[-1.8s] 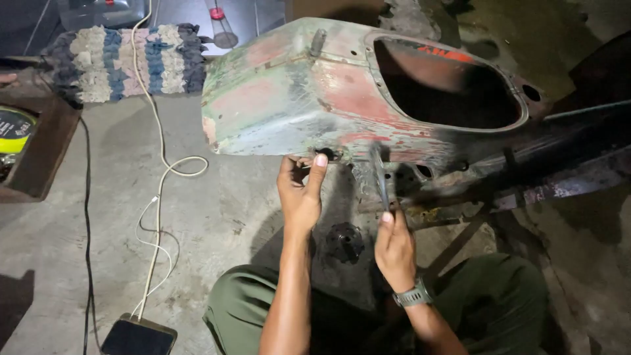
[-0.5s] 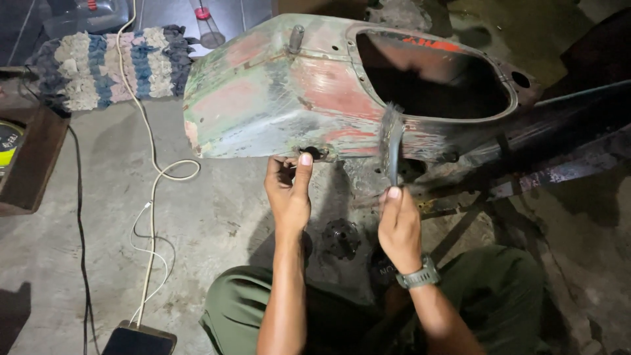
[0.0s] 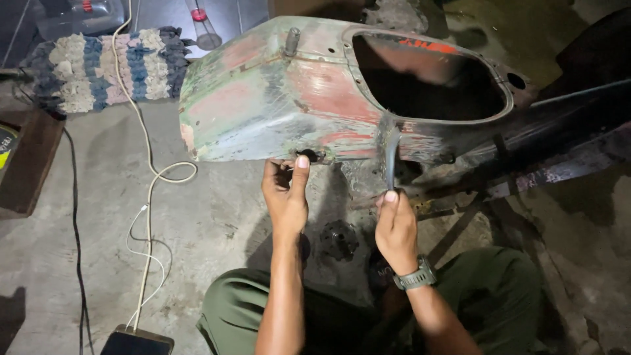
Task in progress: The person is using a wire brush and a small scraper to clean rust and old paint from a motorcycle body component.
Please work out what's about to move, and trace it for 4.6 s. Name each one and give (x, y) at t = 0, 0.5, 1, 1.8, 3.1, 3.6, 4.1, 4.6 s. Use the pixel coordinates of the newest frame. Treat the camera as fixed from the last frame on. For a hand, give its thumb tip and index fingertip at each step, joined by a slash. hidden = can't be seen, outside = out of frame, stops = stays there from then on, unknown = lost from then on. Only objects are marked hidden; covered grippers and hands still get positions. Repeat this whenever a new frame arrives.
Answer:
wire brush with grey and red handle: (390, 163) (397, 162) (384, 190) (385, 190) (386, 187) (386, 184) (388, 182) (392, 177)
right hand: (393, 194)/(377, 207) (398, 195)/(383, 208) (388, 221)/(380, 229) (388, 222)/(379, 228) (388, 219)/(377, 226) (388, 217)/(378, 226) (390, 215)/(379, 226) (392, 212)/(378, 220)

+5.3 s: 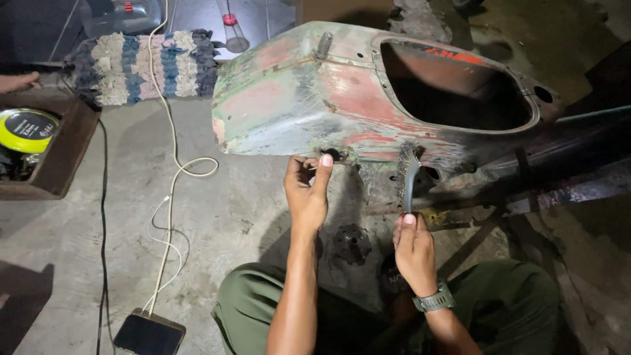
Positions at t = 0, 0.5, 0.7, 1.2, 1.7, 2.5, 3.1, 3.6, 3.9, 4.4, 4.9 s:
wire brush with grey and red handle: (408, 187) (416, 195) (451, 201) (443, 193) (418, 167) (407, 179) (407, 183) (408, 184) (410, 183) (406, 190) (404, 182)
right hand: (409, 218)/(397, 226) (410, 229)/(403, 226) (427, 228)/(419, 219) (428, 225)/(415, 217) (410, 201)/(397, 201) (399, 215)/(395, 209) (401, 219)/(397, 214) (400, 219)/(397, 214) (402, 219)/(397, 214) (400, 224)/(392, 222) (400, 215)/(391, 213)

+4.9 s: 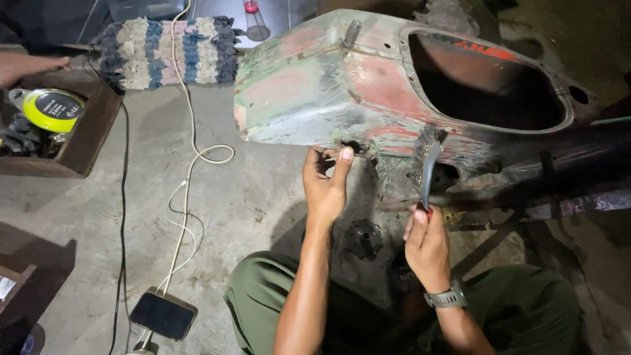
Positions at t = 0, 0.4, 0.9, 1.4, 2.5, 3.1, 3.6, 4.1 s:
wire brush with grey and red handle: (427, 177) (422, 182) (421, 188) (422, 188) (448, 194) (423, 192) (425, 187) (425, 185)
left hand: (352, 152)/(339, 154) (345, 153)/(327, 152) (363, 161)/(347, 145) (348, 159)/(346, 147) (341, 173)/(346, 146) (355, 168)/(345, 150) (348, 166)/(343, 149) (339, 170)/(347, 147)
right hand: (421, 212)/(411, 209) (415, 222)/(413, 215) (416, 225)/(414, 221) (418, 224)/(417, 222) (433, 228)/(424, 228) (417, 229)/(411, 228) (418, 224)/(413, 220) (417, 225)/(417, 213)

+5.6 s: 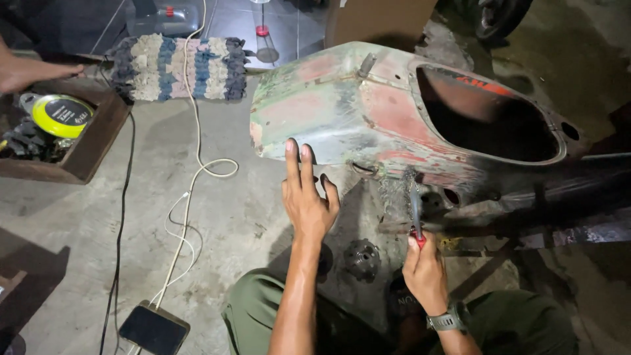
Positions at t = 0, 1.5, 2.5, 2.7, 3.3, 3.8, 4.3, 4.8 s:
wire brush with grey and red handle: (414, 208) (403, 205) (405, 207) (406, 207) (403, 204) (399, 198) (409, 204) (417, 206)
right hand: (411, 245)/(416, 234) (403, 245)/(407, 234) (413, 245)/(423, 233) (416, 245)/(429, 233) (415, 243)/(415, 230) (411, 237)/(405, 230) (425, 238)/(434, 224) (438, 238)/(443, 231)

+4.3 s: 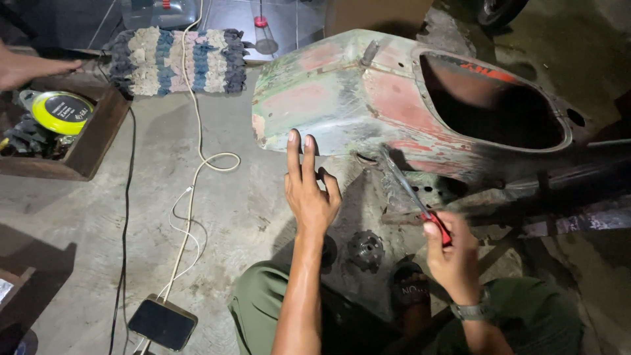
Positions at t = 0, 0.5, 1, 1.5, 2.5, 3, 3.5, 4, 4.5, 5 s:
wire brush with grey and red handle: (411, 194) (419, 196) (420, 198) (420, 192) (426, 200) (421, 201) (420, 194) (422, 194) (420, 197) (419, 201)
left hand: (321, 177)/(308, 138) (321, 177)/(309, 140) (322, 176)/(308, 140) (323, 174)/(311, 139) (349, 173)/(311, 138) (369, 172)/(304, 138) (369, 170)/(303, 139) (364, 164)/(305, 135) (370, 167)/(306, 133) (371, 166)/(308, 132)
right hand: (427, 228)/(436, 214) (440, 228)/(446, 220) (437, 228)/(445, 221) (432, 225)/(433, 214) (433, 238)/(430, 230) (427, 239)/(426, 233) (426, 234)/(422, 231) (424, 230)/(418, 227) (420, 233)/(414, 232) (418, 237)/(413, 237)

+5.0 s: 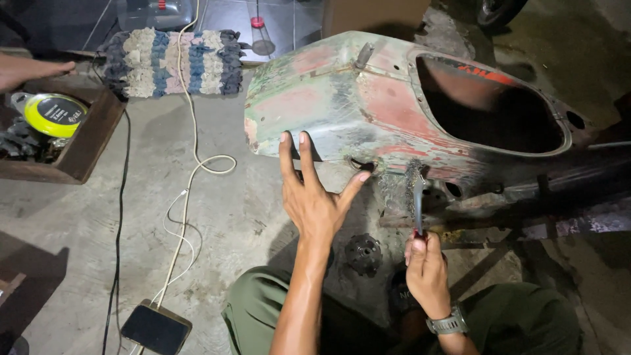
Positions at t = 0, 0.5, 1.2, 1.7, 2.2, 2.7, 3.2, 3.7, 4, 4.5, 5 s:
wire brush with grey and red handle: (418, 204) (420, 206) (416, 202) (416, 207) (415, 201) (418, 194) (424, 189) (417, 198) (424, 191) (424, 190) (423, 197)
right hand: (417, 241)/(412, 241) (418, 244)/(411, 239) (416, 240)/(406, 232) (413, 241)/(403, 239) (413, 237)/(403, 232) (416, 231)/(404, 226) (418, 222)/(404, 223) (412, 231)/(401, 232) (417, 226)/(402, 226) (417, 225)/(402, 227) (414, 231)/(401, 234)

